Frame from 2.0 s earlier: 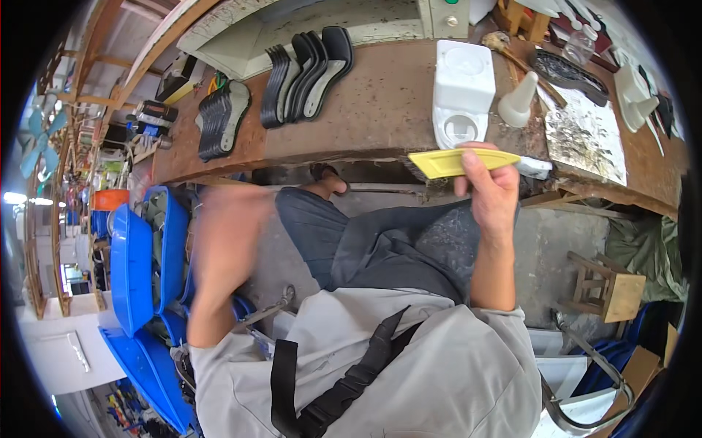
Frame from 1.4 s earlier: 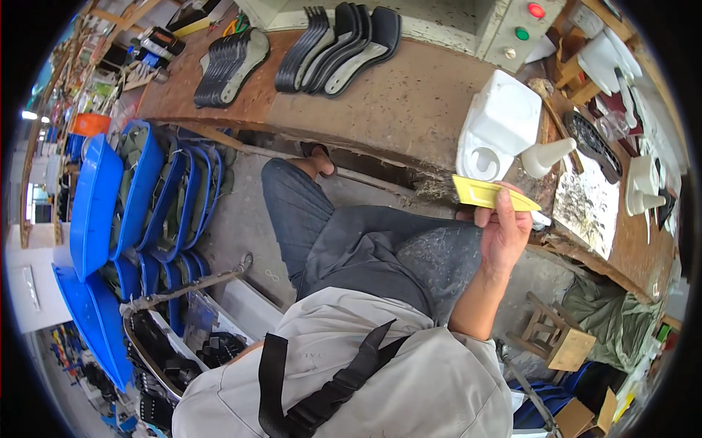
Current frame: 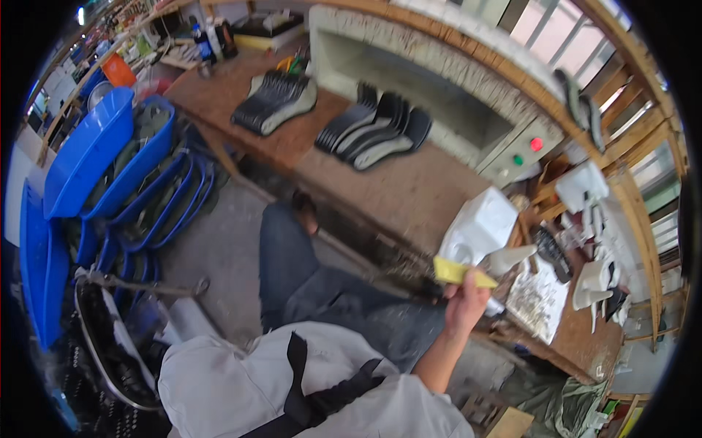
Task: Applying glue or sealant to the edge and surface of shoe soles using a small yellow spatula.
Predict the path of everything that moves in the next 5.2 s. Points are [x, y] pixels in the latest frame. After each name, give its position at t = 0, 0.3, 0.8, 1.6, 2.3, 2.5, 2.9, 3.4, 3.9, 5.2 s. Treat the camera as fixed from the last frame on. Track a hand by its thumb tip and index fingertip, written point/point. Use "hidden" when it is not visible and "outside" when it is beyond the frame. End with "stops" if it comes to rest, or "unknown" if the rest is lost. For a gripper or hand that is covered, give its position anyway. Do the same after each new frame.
yellow spatula brush: [463, 274] [468, 273] [480, 288] [474, 284] [485, 275] [478, 276] [469, 276] [476, 275] [471, 275] [480, 296]
black and grey shoe sole: hidden hidden hidden [391, 129] [389, 128] [402, 119] [376, 224] [386, 247] [390, 250] [408, 295]
left hand: [275, 360]/[273, 362] [291, 236]/[287, 234] [388, 157]/[383, 129] [390, 160]/[383, 133] [388, 144]/[379, 129] [400, 140]/[392, 116] [396, 242]/[395, 207] [400, 259]/[401, 235] [402, 264]/[398, 236] [407, 310]/[388, 290]
right hand: [471, 273]/[466, 268] [477, 273]/[474, 264] [489, 288]/[487, 279] [483, 282]/[479, 274] [485, 274]/[485, 270] [475, 274]/[477, 270] [466, 275]/[469, 270] [475, 272]/[473, 271] [470, 272]/[469, 270] [473, 297]/[485, 289]

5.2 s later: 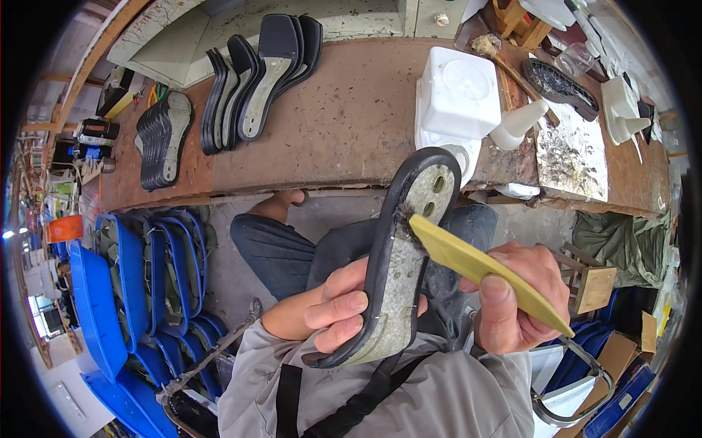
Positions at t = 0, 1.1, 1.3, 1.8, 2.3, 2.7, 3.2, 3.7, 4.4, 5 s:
yellow spatula brush: [486, 272] [471, 335] [468, 344] [448, 357] [440, 358] [477, 303] [481, 172] [485, 185] [431, 330] [435, 371]
black and grey shoe sole: [397, 268] [408, 255] [410, 253] [407, 253] [404, 251] [397, 245] [335, 198] [350, 198] [388, 244] [405, 276]
left hand: [410, 280]/[362, 289] [418, 272]/[377, 278] [419, 265]/[380, 271] [429, 246]/[379, 267] [428, 222]/[383, 240] [429, 224]/[371, 233] [378, 185]/[346, 152] [382, 174]/[344, 157] [420, 206]/[371, 193] [417, 234]/[405, 206]
right hand: [474, 276]/[489, 256] [463, 345]/[476, 323] [459, 353]/[473, 333] [437, 368]/[454, 352] [424, 370]/[443, 355] [459, 324]/[465, 306] [479, 170]/[479, 164] [485, 181]/[482, 177] [422, 337]/[434, 320] [425, 380]/[437, 363]

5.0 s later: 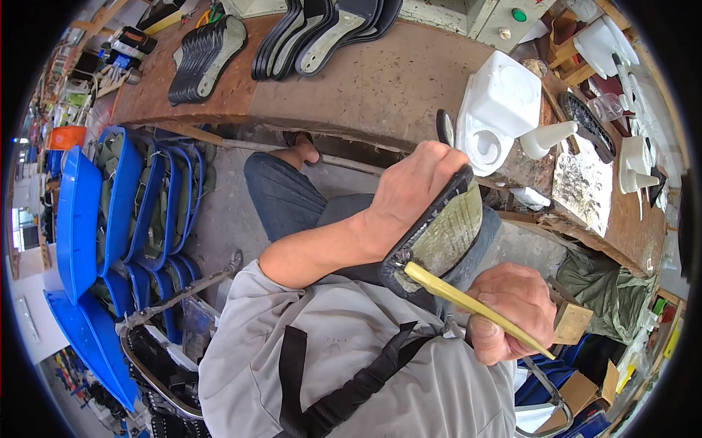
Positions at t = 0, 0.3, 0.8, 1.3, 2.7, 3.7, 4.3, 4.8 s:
yellow spatula brush: [475, 307] [494, 313] [495, 309] [516, 304] [499, 348] [510, 294] [492, 346] [522, 305]
black and grey shoe sole: [441, 224] [450, 240] [444, 200] [460, 219] [448, 213] [456, 208] [449, 211] [435, 208]
left hand: [456, 190]/[462, 154] [458, 224]/[472, 185] [444, 166]/[447, 126] [463, 201]/[473, 158] [479, 227]/[485, 190] [456, 171]/[468, 132] [476, 238]/[490, 195] [467, 278]/[492, 223]
right hand: [461, 318]/[480, 297] [481, 319]/[501, 300] [507, 322]/[522, 303] [509, 316]/[526, 297] [493, 359]/[500, 348] [521, 309]/[527, 290] [486, 350]/[494, 342] [513, 336]/[515, 331]

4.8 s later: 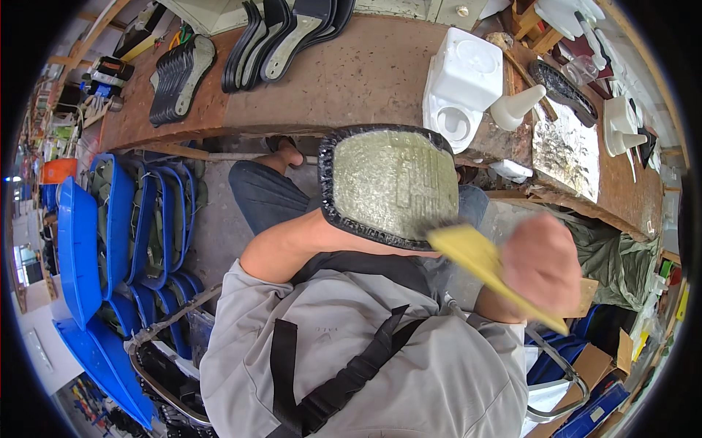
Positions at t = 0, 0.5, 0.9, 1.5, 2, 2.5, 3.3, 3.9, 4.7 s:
yellow spatula brush: [494, 274] [497, 238] [480, 142] [485, 144] [471, 155] [474, 204] [450, 258] [538, 156] [470, 142]
black and grey shoe sole: [393, 186] [388, 161] [356, 145] [381, 135] [403, 137] [407, 139] [403, 133] [417, 123] [368, 141]
left hand: [434, 252]/[456, 195] [420, 225]/[442, 167] [323, 127]/[367, 124] [353, 144]/[393, 150] [356, 177]/[410, 172] [361, 171]/[422, 171] [351, 136]/[435, 125] [363, 209]/[424, 183] [335, 126]/[386, 120]
right hand: [489, 308]/[489, 302] [515, 243]/[515, 225] [475, 140]/[475, 136] [491, 137]/[486, 137] [471, 157]/[475, 141] [460, 220]/[480, 192] [446, 263]/[456, 247] [541, 182]/[544, 150] [467, 141]/[468, 137]

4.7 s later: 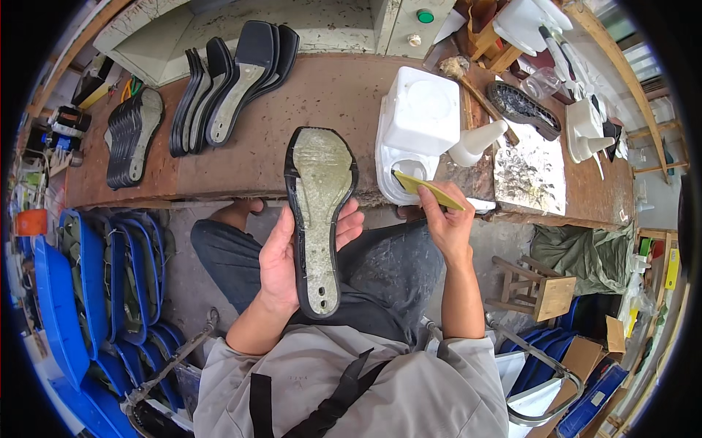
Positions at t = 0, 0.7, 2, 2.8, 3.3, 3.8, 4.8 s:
yellow spatula brush: [428, 191] [433, 224] [386, 384] [414, 368] [443, 400] [434, 320] [539, 179]
black and grey shoe sole: [318, 217] [355, 221] [328, 217] [323, 250] [314, 229] [329, 212] outside
left hand: [282, 206]/[335, 190] [303, 257]/[371, 230] [239, 227]/[341, 178] [227, 200]/[338, 157] [218, 198]/[318, 144] [240, 248]/[346, 184] unknown
right hand: [424, 190]/[425, 185] [437, 225]/[436, 204] [409, 388]/[408, 379] [421, 385]/[420, 371] [438, 398]/[442, 394] [418, 329]/[432, 307] [546, 183]/[535, 179]

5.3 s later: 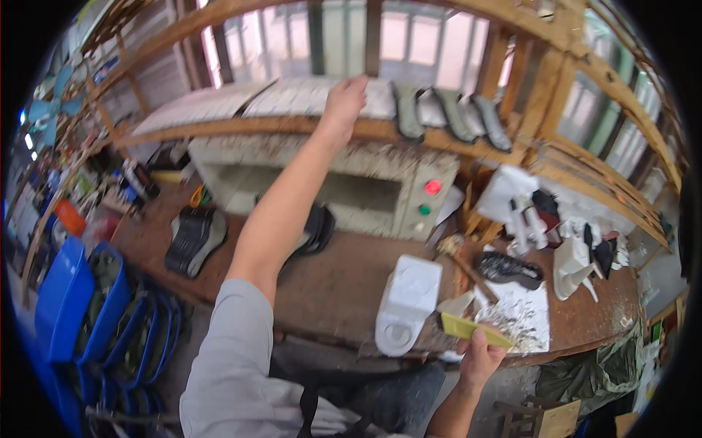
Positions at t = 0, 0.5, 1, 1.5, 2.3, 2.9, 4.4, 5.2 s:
yellow spatula brush: [475, 332] [424, 337] [415, 345] [421, 345] [406, 356] [388, 397] [384, 424] outside
black and grey shoe sole: hidden [299, 236] [257, 270] [318, 355] [339, 381] [341, 382] stops
left hand: [366, 86]/[369, 91] [298, 256]/[284, 245] [304, 292]/[288, 262] [346, 353]/[325, 332] [333, 392]/[346, 374] [325, 390]/[350, 379] [335, 392]/[339, 363] [360, 367]/[331, 369]
right hand: [478, 331]/[472, 329] [423, 335]/[422, 333] [412, 345]/[413, 340] [420, 343]/[418, 343] [401, 357]/[404, 352] [382, 401]/[389, 391] [381, 429]/[390, 417] outside

